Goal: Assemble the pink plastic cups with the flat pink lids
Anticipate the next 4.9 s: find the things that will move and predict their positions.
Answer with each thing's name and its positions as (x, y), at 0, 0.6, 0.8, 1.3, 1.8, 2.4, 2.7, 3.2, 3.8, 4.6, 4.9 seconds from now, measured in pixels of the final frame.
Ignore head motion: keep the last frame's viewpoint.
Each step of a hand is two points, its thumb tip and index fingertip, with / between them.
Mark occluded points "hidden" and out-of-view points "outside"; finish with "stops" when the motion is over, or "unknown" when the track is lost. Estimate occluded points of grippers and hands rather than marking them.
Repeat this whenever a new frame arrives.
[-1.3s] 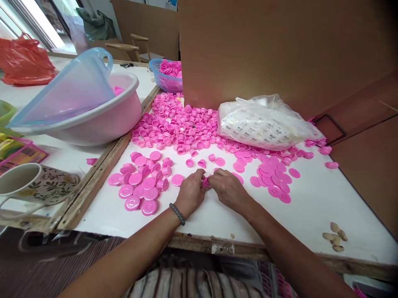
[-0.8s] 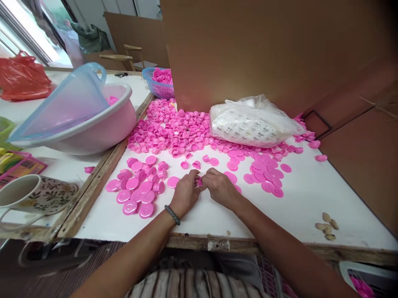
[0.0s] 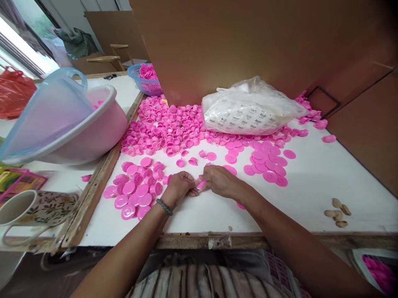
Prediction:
flat pink lid: (201, 185) (197, 184) (198, 185) (197, 186) (182, 188) (163, 192) stops
flat pink lid: (211, 156) (211, 156) (211, 156) (211, 156) (211, 162) (210, 172) (206, 175) (204, 177) (203, 180) (203, 181) (203, 185)
small pink cup: (203, 154) (203, 154) (203, 154) (203, 154) (203, 154) (211, 167) (204, 172) (203, 174) (202, 176) (202, 179) (202, 182)
left hand: (202, 183)/(194, 182) (200, 178)/(195, 179) (200, 179)/(192, 179) (198, 180)/(192, 180) (187, 181)/(188, 180) (205, 176)/(203, 167) (203, 178)/(203, 168) (204, 182)/(204, 171) (203, 177)/(198, 175) (205, 176)/(196, 175) (205, 183)/(196, 179)
right hand: (203, 187)/(208, 187) (201, 184)/(200, 180) (201, 186)/(196, 183) (200, 180)/(204, 180) (216, 157)/(215, 162) (215, 166)/(217, 174) (215, 172)/(212, 179) (212, 176)/(210, 183) (206, 170)/(201, 167) (202, 190)/(201, 179) (205, 187)/(201, 184)

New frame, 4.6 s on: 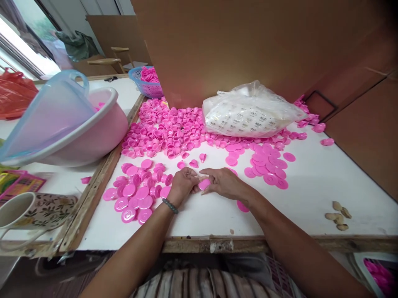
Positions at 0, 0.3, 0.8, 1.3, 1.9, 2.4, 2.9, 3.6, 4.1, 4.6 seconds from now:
flat pink lid: (204, 184) (204, 188) (207, 188) (180, 189) (163, 193) (163, 193) (163, 193) (163, 193) (163, 193) hidden
flat pink lid: hidden hidden hidden hidden (228, 175) (228, 175) (203, 178) (199, 181) (205, 182) (206, 183)
small pink cup: hidden hidden hidden hidden (228, 153) (232, 159) (214, 168) (200, 178) (203, 179) (204, 180)
left hand: (206, 178)/(197, 178) (206, 185)/(196, 181) (205, 183)/(197, 182) (180, 188)/(183, 186) (214, 177)/(210, 176) (222, 172)/(220, 173) (205, 181)/(200, 172) (202, 184)/(201, 170) (205, 180)/(200, 176) (208, 180)/(199, 179)
right hand: (203, 193)/(201, 181) (206, 190)/(202, 187) (208, 185)/(212, 187) (207, 179)/(206, 181) (225, 157)/(224, 151) (233, 157)/(236, 163) (213, 171)/(213, 176) (209, 179)/(205, 186) (208, 173)/(203, 169) (206, 185)/(209, 187)

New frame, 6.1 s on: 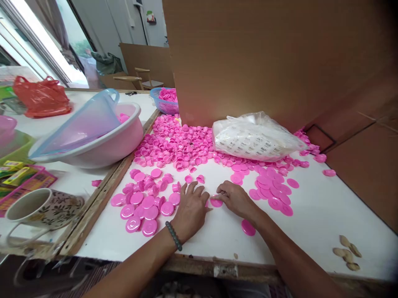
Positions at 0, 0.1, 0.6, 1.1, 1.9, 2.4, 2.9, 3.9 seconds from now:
flat pink lid: (216, 201) (207, 203) (207, 203) (206, 198) (202, 199) (205, 198) stops
small pink cup: hidden hidden hidden (220, 175) (202, 196) (204, 194) stops
left hand: (208, 207)/(209, 200) (195, 203)/(197, 199) (175, 197)/(177, 195) (208, 203)/(208, 196) (203, 201)/(205, 188) (207, 199)/(204, 194) (209, 195)/(200, 192) (211, 198)/(201, 193)
right hand: (219, 193)/(220, 196) (211, 186)/(209, 187) (192, 177)/(189, 173) (223, 174)/(222, 177) (213, 198)/(209, 206) (210, 192)/(207, 198) (207, 198)/(206, 200) (211, 202)/(207, 198)

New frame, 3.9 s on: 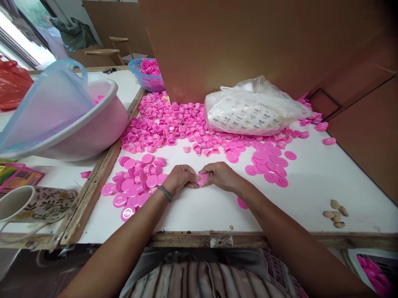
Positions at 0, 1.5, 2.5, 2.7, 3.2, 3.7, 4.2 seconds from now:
flat pink lid: (203, 180) (159, 193) stops
small pink cup: hidden (217, 166) (210, 161) (211, 160) (205, 161) (206, 161) (196, 168)
left hand: (205, 178)/(195, 174) (202, 172)/(202, 167) (205, 171)/(200, 165) (203, 168)/(201, 166) (198, 170)/(199, 164) (199, 175)/(194, 163) (199, 175)/(196, 162)
right hand: (206, 182)/(201, 178) (221, 164)/(219, 169) (208, 162)/(209, 168) (210, 162)/(211, 168) (205, 163)/(205, 169) (206, 165)/(204, 168) (204, 169)/(204, 177)

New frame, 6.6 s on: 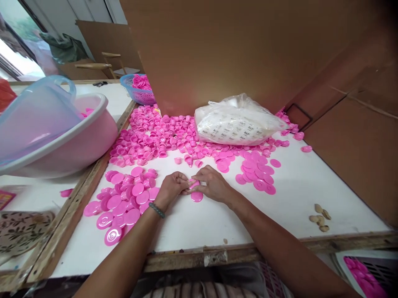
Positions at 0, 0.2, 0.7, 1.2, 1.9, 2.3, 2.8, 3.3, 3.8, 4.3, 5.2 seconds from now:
flat pink lid: (194, 185) (194, 184) (174, 175) (171, 173) stops
flat pink lid: (197, 195) (197, 195) (197, 195) (196, 189) (194, 185) (193, 185) (196, 186) (196, 189) (195, 189) (196, 191) (168, 193)
small pink cup: hidden hidden hidden hidden (193, 181) (192, 183) (195, 184) (195, 186) (194, 187) (195, 189) hidden
left hand: (197, 184)/(188, 180) (196, 184)/(188, 180) (175, 172)/(166, 170) (197, 189)/(197, 189) (195, 187)/(191, 182) (194, 188)/(190, 177) (198, 183)/(190, 182) (198, 183)/(188, 185) (198, 186)/(189, 183) (199, 187)/(188, 185) (173, 175)/(168, 175)
right hand: (192, 189)/(195, 186) (191, 190)/(196, 189) (206, 163)/(201, 158) (205, 175)/(197, 179) (201, 181)/(199, 190) (200, 184)/(199, 192) (196, 187)/(193, 183) (195, 189)/(196, 190) (196, 192)/(195, 193) (197, 193)/(192, 186) (202, 174)/(201, 175)

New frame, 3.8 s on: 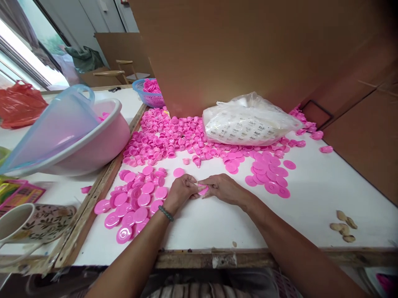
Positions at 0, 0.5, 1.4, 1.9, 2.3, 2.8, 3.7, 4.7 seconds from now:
flat pink lid: (203, 190) (204, 192) (176, 193) (161, 193) (161, 193) (161, 193) (161, 193) hidden
flat pink lid: hidden hidden (210, 185) (204, 187) (199, 186) (201, 186) (202, 192) (172, 197)
small pink cup: hidden hidden hidden (202, 170) (200, 183) (200, 183) (200, 189) hidden
left hand: (207, 187)/(197, 184) (208, 188)/(197, 186) (181, 176)/(176, 175) (201, 191)/(198, 177) (200, 188)/(198, 176) (202, 188)/(200, 179) (204, 186)/(194, 187) (176, 183)/(170, 178)
right hand: (204, 194)/(204, 194) (205, 194)/(200, 187) (210, 175)/(209, 176) (201, 169)/(204, 174) (210, 184)/(207, 191) (203, 182)/(202, 188) (199, 194)/(206, 192) (226, 163)/(224, 163)

